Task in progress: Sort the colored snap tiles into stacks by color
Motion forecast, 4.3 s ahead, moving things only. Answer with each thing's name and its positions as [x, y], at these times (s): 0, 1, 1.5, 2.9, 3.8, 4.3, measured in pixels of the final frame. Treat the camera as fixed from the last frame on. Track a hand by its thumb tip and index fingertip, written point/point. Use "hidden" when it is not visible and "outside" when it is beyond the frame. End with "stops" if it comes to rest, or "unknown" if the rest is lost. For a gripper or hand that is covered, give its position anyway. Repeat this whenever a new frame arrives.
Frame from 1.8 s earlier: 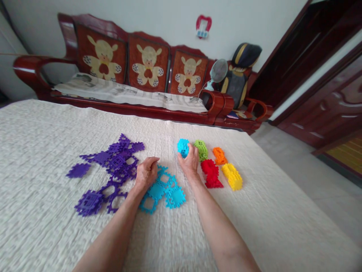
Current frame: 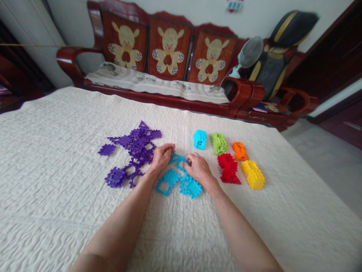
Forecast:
blue square tile with round hole: [182, 163] [194, 150] [188, 158] [203, 143] hidden hidden
solid blue square tile: [194, 189] [194, 189] [194, 189] [194, 189] [194, 189] [197, 196]
right hand: [185, 163]/[185, 161] [198, 151]/[197, 149] [198, 158]/[193, 149] [206, 143]/[202, 139] [197, 150]/[192, 146] [189, 191]/[192, 171]

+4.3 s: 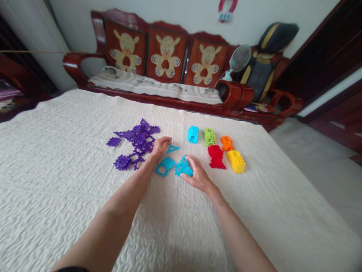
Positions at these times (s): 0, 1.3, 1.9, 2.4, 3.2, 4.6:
solid blue square tile: [187, 171] [191, 167] [196, 166] [196, 164] [195, 138] hidden
left hand: [168, 140]/[171, 140] [166, 167]/[171, 163] [166, 167]/[171, 164] [161, 156]/[167, 153] stops
right hand: [183, 173]/[185, 157] [189, 169]/[189, 162] [194, 169]/[200, 158] [195, 168]/[198, 161] [192, 141]/[200, 134] [179, 171]/[181, 155]

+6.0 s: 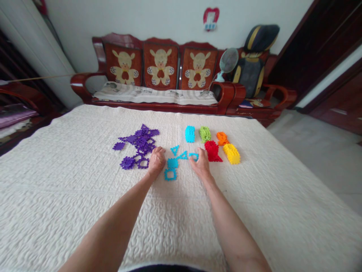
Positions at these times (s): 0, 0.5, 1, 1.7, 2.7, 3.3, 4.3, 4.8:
blue square frame tile: [194, 157] [193, 157] [192, 145] [191, 139] hidden hidden hidden hidden
solid blue square tile: [173, 163] [173, 163] [173, 163] [173, 163] [173, 163] [193, 149] [190, 140] [189, 138]
right hand: [191, 156]/[196, 147] [191, 160]/[195, 152] [189, 147]/[195, 138] [188, 140]/[195, 132] [176, 167]/[171, 162] [198, 149]/[194, 144] [188, 143]/[192, 135] [187, 140]/[191, 133]

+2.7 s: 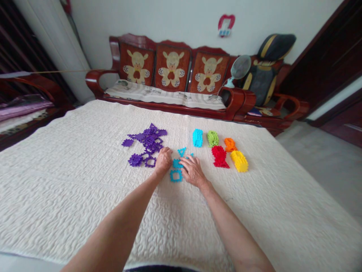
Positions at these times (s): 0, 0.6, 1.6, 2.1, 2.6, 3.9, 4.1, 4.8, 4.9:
solid blue square tile: [178, 164] [200, 153] [198, 144] [197, 142] hidden hidden hidden hidden hidden
blue square frame tile: [176, 175] [176, 175] [176, 175] [176, 175] [176, 175] [198, 144] stops
right hand: [182, 169]/[178, 163] [205, 153]/[202, 148] [195, 146]/[201, 138] [195, 143]/[199, 136] [185, 168]/[183, 163] [201, 147]/[200, 141] stops

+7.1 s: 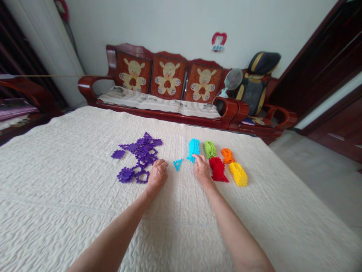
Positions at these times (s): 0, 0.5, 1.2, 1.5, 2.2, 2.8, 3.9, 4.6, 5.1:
blue triangle tile: [192, 159] [195, 157] [184, 171] [184, 170] [186, 175] [190, 171] [196, 160] hidden hidden
blue triangle tile: [178, 164] [178, 164] [178, 164] [178, 164] [178, 164] [178, 164] [177, 165] [190, 167] [195, 159]
right hand: [197, 161]/[191, 155] [198, 158]/[194, 153] [187, 173]/[179, 168] [187, 174]/[181, 169] [191, 174]/[183, 169] [194, 169]/[191, 166] [175, 170]/[175, 162] [194, 166]/[192, 162] [197, 160]/[195, 156]

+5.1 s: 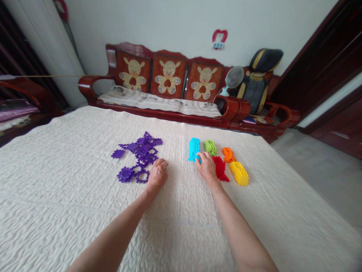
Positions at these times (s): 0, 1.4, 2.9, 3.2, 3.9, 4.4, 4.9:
pile of purple tiles: [142, 154] [141, 156] [154, 164] [155, 163] [155, 163] [160, 162] [162, 162]
left hand: [163, 167]/[169, 167] [132, 148]/[135, 143] [154, 138]/[155, 136] [160, 143]/[163, 142] [131, 164]/[132, 161] [151, 157]/[150, 155] [149, 160]/[149, 156]
right hand: [197, 159]/[196, 155] [188, 169]/[185, 167] [189, 169]/[184, 167] [189, 170]/[184, 168] [188, 171]/[183, 169] [187, 177]/[182, 171] [187, 177]/[182, 173]

